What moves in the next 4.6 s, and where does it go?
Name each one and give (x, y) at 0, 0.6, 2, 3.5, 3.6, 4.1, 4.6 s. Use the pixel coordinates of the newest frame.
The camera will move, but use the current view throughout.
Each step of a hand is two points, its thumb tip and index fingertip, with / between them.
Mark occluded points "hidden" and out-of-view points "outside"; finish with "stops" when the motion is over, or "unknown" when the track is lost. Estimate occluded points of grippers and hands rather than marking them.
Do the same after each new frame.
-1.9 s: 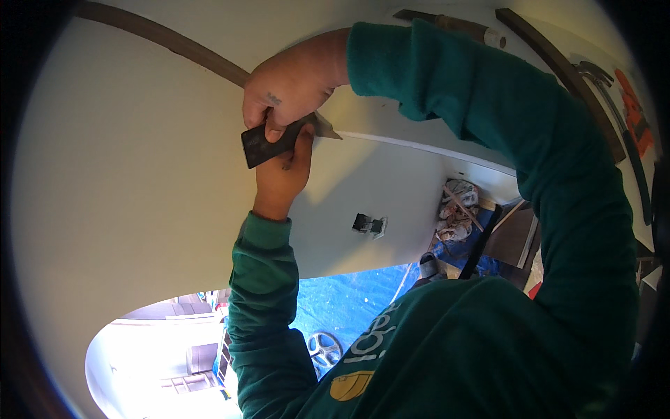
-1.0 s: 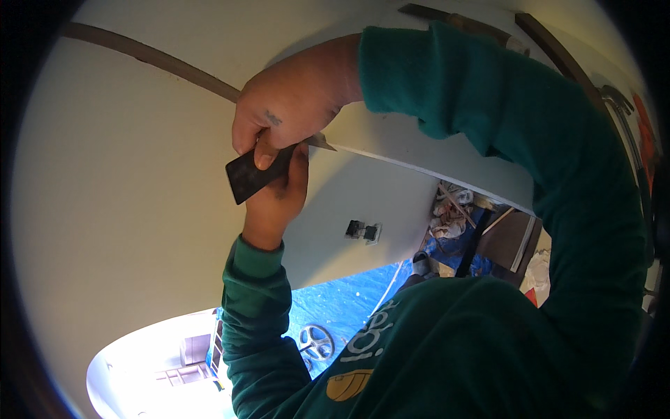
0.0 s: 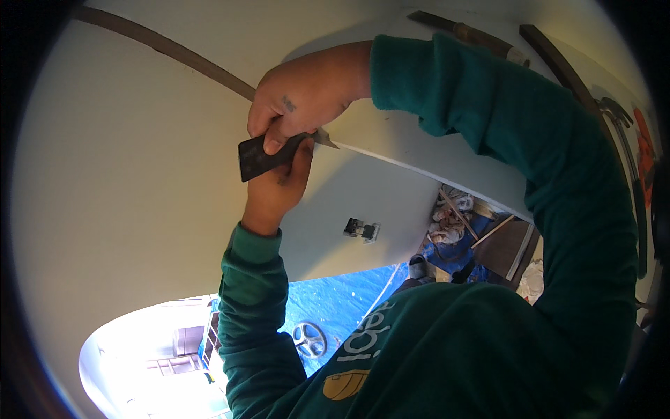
flat dark metal blade: (272, 154) (276, 147) (286, 145) (283, 147) (283, 151) (286, 141) (283, 153)
left hand: (307, 144)/(309, 136) (315, 144)/(310, 132) (320, 143)/(317, 128) (316, 144)/(316, 139) (317, 146)/(317, 139) (318, 143)/(318, 135) (319, 150)/(313, 133)
right hand: (273, 152)/(280, 147) (276, 145)/(286, 140) (283, 145)/(291, 141) (282, 147)/(287, 145) (281, 150)/(286, 147) (283, 142)/(287, 142) (284, 153)/(291, 148)

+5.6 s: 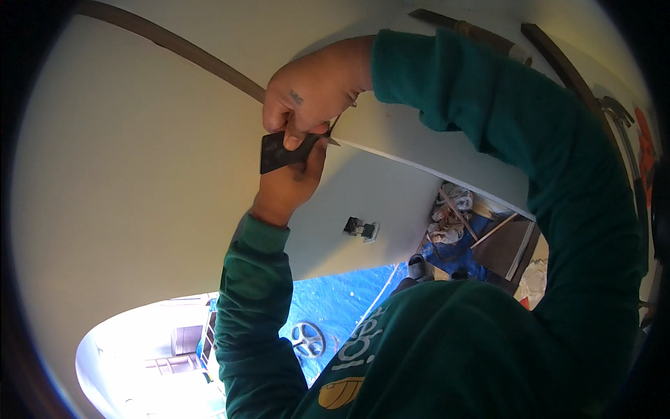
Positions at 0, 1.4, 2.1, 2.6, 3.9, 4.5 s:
flat dark metal blade: (293, 148) (338, 279) (340, 290) (356, 289) (358, 282) (283, 163)
left hand: (322, 145)/(321, 130) (357, 270)/(362, 271) (360, 281)/(364, 279) (376, 283)/(377, 279) (379, 281)/(376, 266) (315, 184)/(311, 165)
right hand: (293, 147)/(308, 134) (362, 115)/(358, 114) (396, 210)/(394, 208) outside (365, 314)/(336, 305) (294, 202)/(276, 173)

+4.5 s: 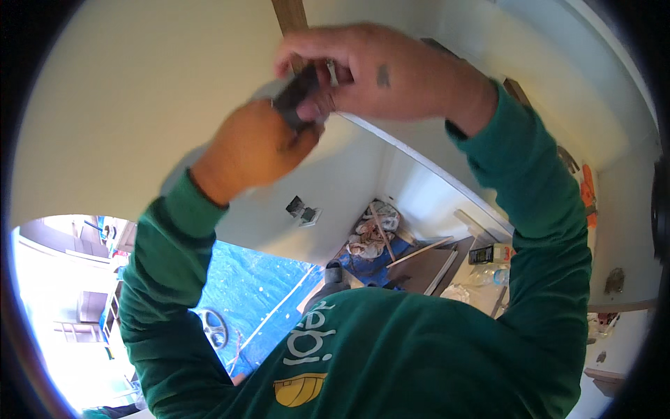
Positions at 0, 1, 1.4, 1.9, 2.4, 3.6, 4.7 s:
flat dark metal blade: (296, 96) (324, 50) (310, 41) (330, 31) (329, 46) (320, 43) (313, 41)
left hand: (305, 132)/(308, 114) (301, 61)/(289, 65) (185, 213)/(149, 216) (183, 193)/(140, 206) (182, 192)/(142, 199) (177, 199)/(143, 205) (178, 201)/(142, 206)
right hand: (311, 124)/(300, 96) (374, 27)/(373, 20) (345, 32)/(353, 24) (351, 22)/(361, 13) (344, 29)/(347, 22) stops

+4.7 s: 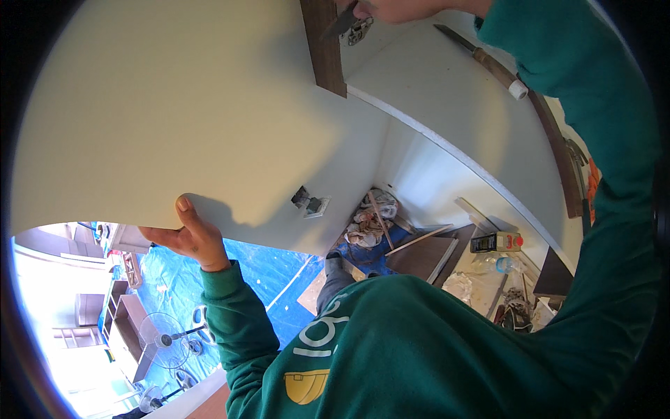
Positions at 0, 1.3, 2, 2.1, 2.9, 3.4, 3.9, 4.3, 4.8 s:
flat dark metal blade: (343, 20) (346, 19) (348, 25) (348, 28) (349, 26) (347, 29) (348, 29) (348, 41) (348, 42)
right hand: (386, 9)/(387, 5) (389, 7)/(391, 1) (384, 14)/(387, 8) (381, 14)/(384, 8) (375, 14)/(378, 6) (373, 20)/(377, 11) (377, 18)/(379, 11) (378, 28)/(383, 21) (382, 29)/(383, 23)

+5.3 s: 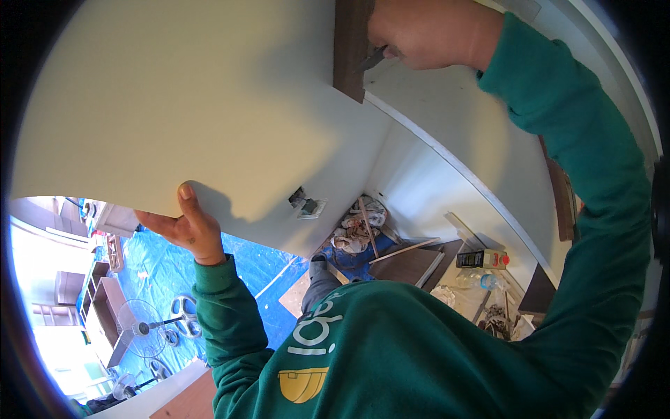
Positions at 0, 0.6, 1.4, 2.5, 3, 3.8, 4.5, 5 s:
flat dark metal blade: (375, 57) (370, 51) (370, 59) (376, 62) (389, 60) (378, 58) (379, 56) (375, 64)
left hand: (180, 186)/(137, 189) (180, 185)/(137, 188) (179, 187)/(138, 189) (390, 101)/(422, 101) (378, 47)/(428, 46) (371, 48)/(426, 39) stops
right hand: (408, 41)/(407, 36) (405, 44)/(408, 36) (403, 51)/(406, 47) (407, 57)/(419, 51) (415, 50)/(419, 44) (413, 55)/(424, 48) (414, 57)/(424, 49) (420, 59)/(425, 49)

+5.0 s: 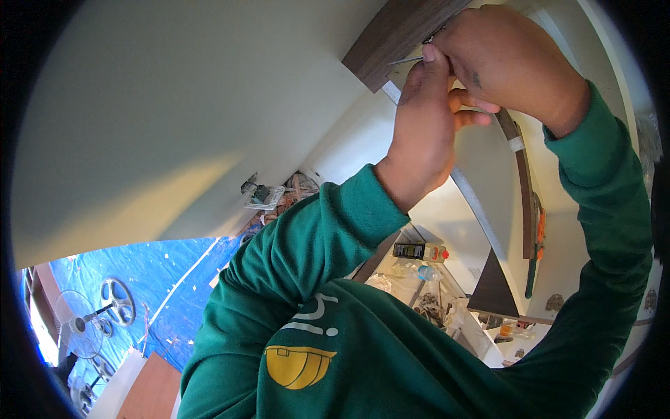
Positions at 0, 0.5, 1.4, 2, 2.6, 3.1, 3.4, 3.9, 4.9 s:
flat dark metal blade: (419, 59) (429, 53) (439, 49) (450, 43) (436, 46) (448, 43) (442, 51) (435, 53) (440, 47)
left hand: (427, 43)/(483, 62) (430, 42)/(485, 57) (448, 37)/(496, 59) (472, 20)/(507, 48) (458, 22)/(500, 52) (458, 24)/(501, 53) (458, 30)/(496, 59) (458, 31)/(496, 58) (453, 33)/(497, 55)
right hand: (476, 77)/(481, 68) (476, 73)/(483, 65) (491, 67)/(507, 63) (499, 57)/(517, 56) (487, 59)/(503, 55) (493, 65)/(511, 56) (489, 71)/(505, 63) (488, 63)/(507, 63) (485, 68)/(504, 60)

